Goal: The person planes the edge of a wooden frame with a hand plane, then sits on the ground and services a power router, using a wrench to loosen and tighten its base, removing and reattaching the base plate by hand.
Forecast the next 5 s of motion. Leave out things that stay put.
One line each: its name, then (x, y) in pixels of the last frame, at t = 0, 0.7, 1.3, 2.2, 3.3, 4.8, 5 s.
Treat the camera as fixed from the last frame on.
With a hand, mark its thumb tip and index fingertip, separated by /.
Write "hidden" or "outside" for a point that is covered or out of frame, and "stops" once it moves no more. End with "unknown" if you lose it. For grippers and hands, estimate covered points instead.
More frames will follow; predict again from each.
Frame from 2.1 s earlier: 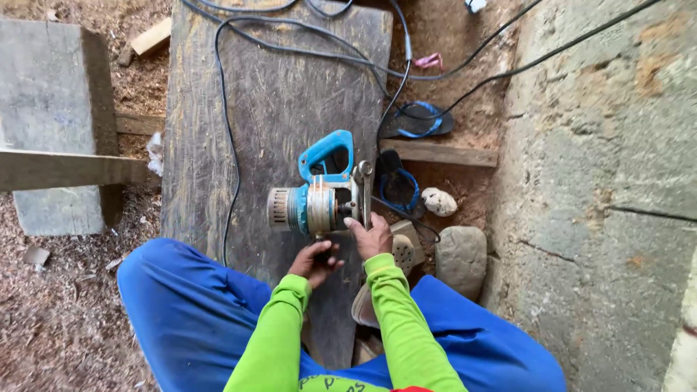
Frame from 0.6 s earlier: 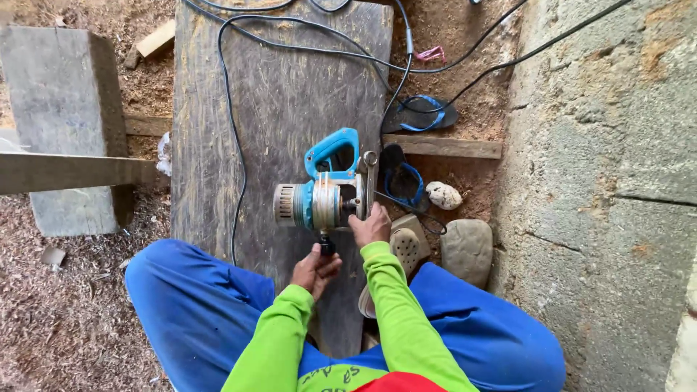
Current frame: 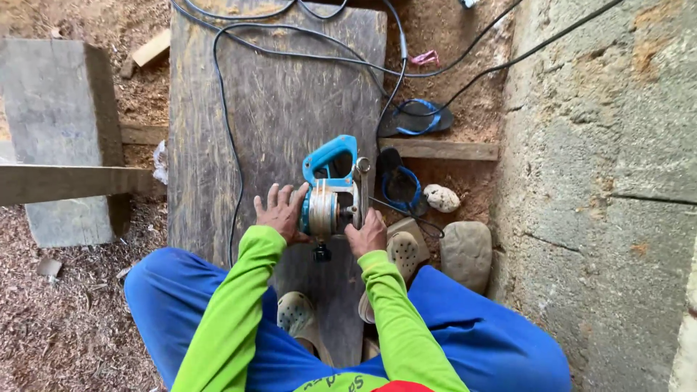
shiny silver wrench: (364, 196) (353, 188) (362, 186) (362, 185) (390, 226) (368, 298) (371, 278)
dark rusty wrench: (357, 199) (348, 190) (356, 190) (356, 189) (378, 240) (339, 285) (348, 308)
left hand: (310, 244)/(304, 183) (319, 240)/(306, 183) (308, 216)/(297, 171) (304, 234)/(298, 188) (332, 252)/(332, 246) (335, 289)/(349, 272) (345, 311)/(358, 292)
right hand: (350, 223)/(363, 217) (346, 219)/(359, 207) (354, 219)/(365, 208) (353, 214)/(366, 208) (379, 249)/(376, 248) (377, 291)/(364, 279) (377, 283)/(360, 291)

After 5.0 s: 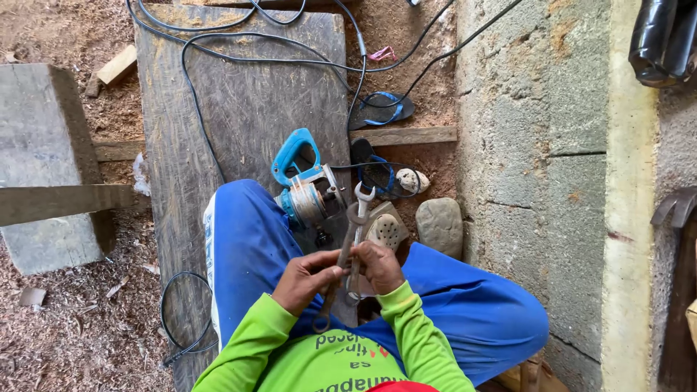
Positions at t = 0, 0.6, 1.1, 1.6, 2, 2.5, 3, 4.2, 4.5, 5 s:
shiny silver wrench: (357, 242) (349, 261) (308, 237) (305, 212) (311, 197) (335, 232) (335, 229) (336, 229) (335, 230) (331, 225)
dark rusty wrench: (340, 268) (350, 296) (384, 263) (373, 258) (373, 258) (361, 245) (351, 235) (360, 224) (365, 228) (358, 227)
left hand: (338, 269)/(347, 254) (346, 249)/(346, 263) (310, 231)/(317, 236) (311, 206)/(312, 211) (315, 198)/(312, 204) (339, 239)/(333, 238) (341, 239)/(335, 236) (342, 234)/(339, 228) stops
right hand: (364, 245)/(349, 256) (357, 252)/(351, 271) (378, 246)/(370, 255) (370, 251)/(364, 243) (369, 252)/(362, 244) (364, 260)/(362, 241) (360, 249)/(358, 238) (370, 237)/(368, 233) (368, 236)/(365, 227) (367, 236)/(365, 228)

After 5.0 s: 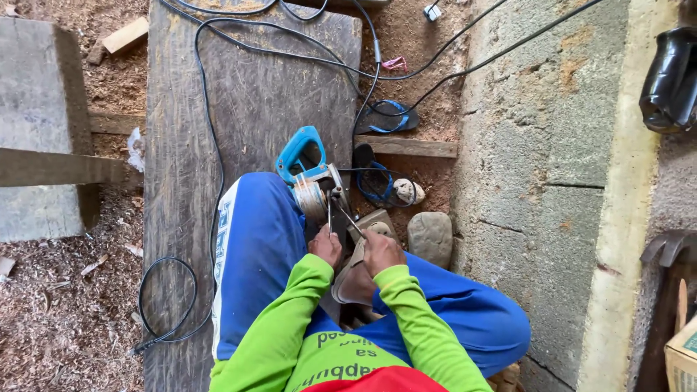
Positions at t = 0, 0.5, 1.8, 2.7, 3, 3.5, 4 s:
dark rusty wrench: (358, 230) (362, 226) (346, 227) (343, 235) stops
left hand: (335, 233)/(334, 225) (334, 231)/(334, 226) (340, 230)/(341, 226) (341, 236)/(335, 252) stops
right hand: (366, 240)/(364, 231) (371, 237)/(369, 228) (346, 232)/(350, 230) (346, 246)/(347, 247) stops

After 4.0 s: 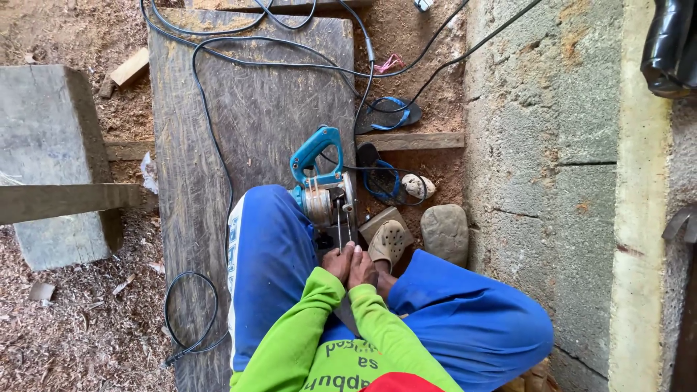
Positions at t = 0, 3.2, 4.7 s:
shiny silver wrench: (340, 237) (341, 253) (345, 247)
left hand: (352, 241)/(350, 256) (349, 289)/(356, 278) (336, 294)/(346, 268)
right hand: (358, 246)/(357, 254) (337, 252)/(344, 247) (343, 239)/(347, 243)

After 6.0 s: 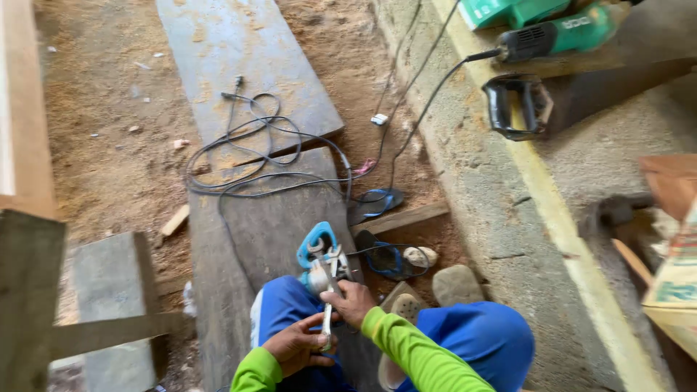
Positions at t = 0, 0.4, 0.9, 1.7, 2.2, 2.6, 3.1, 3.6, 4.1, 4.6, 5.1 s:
blue and silver power router: (322, 272) (322, 272) (322, 272) (322, 272) (322, 272) (322, 272) (326, 270) (312, 268) (337, 274) (319, 300) (315, 300)
shiny silver wrench: (329, 303) (335, 289) (383, 271) (623, 136) (596, 136) (587, 140) (573, 147) stops
dark rusty wrench: (331, 281) (334, 275) (387, 247) (637, 126) (619, 134) (609, 139) (592, 146) stops
left hand: (324, 337)/(335, 316) (307, 317)/(340, 312) (326, 312)/(325, 297) (303, 300)/(295, 278) (303, 296)/(294, 275) (303, 295)/(294, 275) (354, 306)/(333, 304) (320, 290)/(323, 298) (324, 307)/(330, 315) (288, 293)/(284, 296) (278, 283)/(280, 278)
right hand: (322, 295)/(331, 297) (333, 297)/(341, 299) (382, 266)/(381, 263) (617, 125)/(619, 127) (614, 120)/(625, 125) unknown

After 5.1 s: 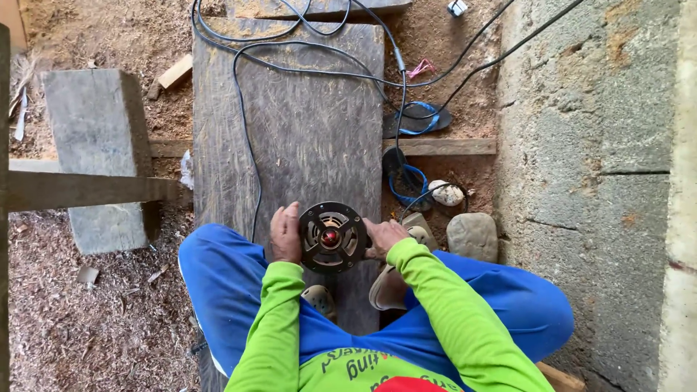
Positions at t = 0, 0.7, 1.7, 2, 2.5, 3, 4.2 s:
blue and silver power router: (330, 237) (327, 228) (330, 250) (320, 249) (318, 246) (314, 248) (312, 251)
left hand: (293, 212)/(294, 204) (281, 204)/(288, 199) (332, 314)/(296, 232) (320, 306)/(274, 241) (318, 301)/(271, 240) (316, 306)/(265, 238) (310, 307)/(269, 235)
right hand: (364, 255)/(363, 221) (356, 247)/(364, 225) (378, 257)/(373, 232) (375, 254)/(375, 233) (375, 245)/(375, 228) (373, 246)/(370, 208) (381, 253)/(370, 208)

